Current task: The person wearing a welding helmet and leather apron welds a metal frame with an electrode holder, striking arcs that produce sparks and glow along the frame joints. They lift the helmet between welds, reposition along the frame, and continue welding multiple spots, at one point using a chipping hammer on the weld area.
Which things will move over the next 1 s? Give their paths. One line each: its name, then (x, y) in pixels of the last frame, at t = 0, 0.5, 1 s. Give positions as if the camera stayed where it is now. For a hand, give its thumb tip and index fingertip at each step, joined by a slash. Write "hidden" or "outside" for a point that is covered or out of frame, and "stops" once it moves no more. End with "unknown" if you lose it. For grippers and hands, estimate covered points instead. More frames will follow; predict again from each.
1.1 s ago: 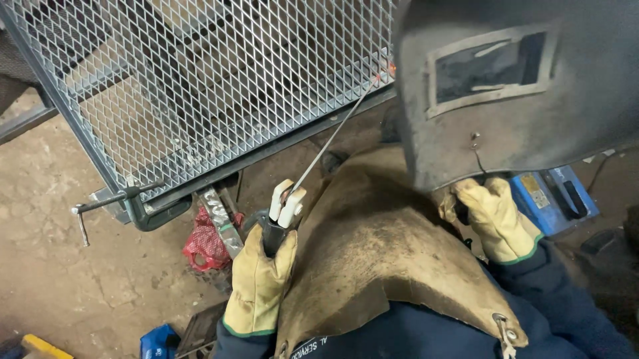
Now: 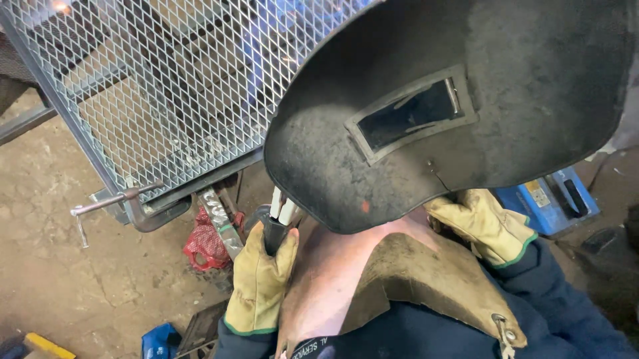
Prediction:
black and white electrode holder with rod: (279, 219) (255, 234) (259, 233)
dark handheld welding shield: (439, 110) (548, 65) (525, 68)
left hand: (294, 233)/(272, 215) (270, 248)/(253, 221) (271, 251)/(257, 225)
right hand: (429, 203)/(424, 181) (483, 161)/(473, 186) (468, 182)/(461, 183)

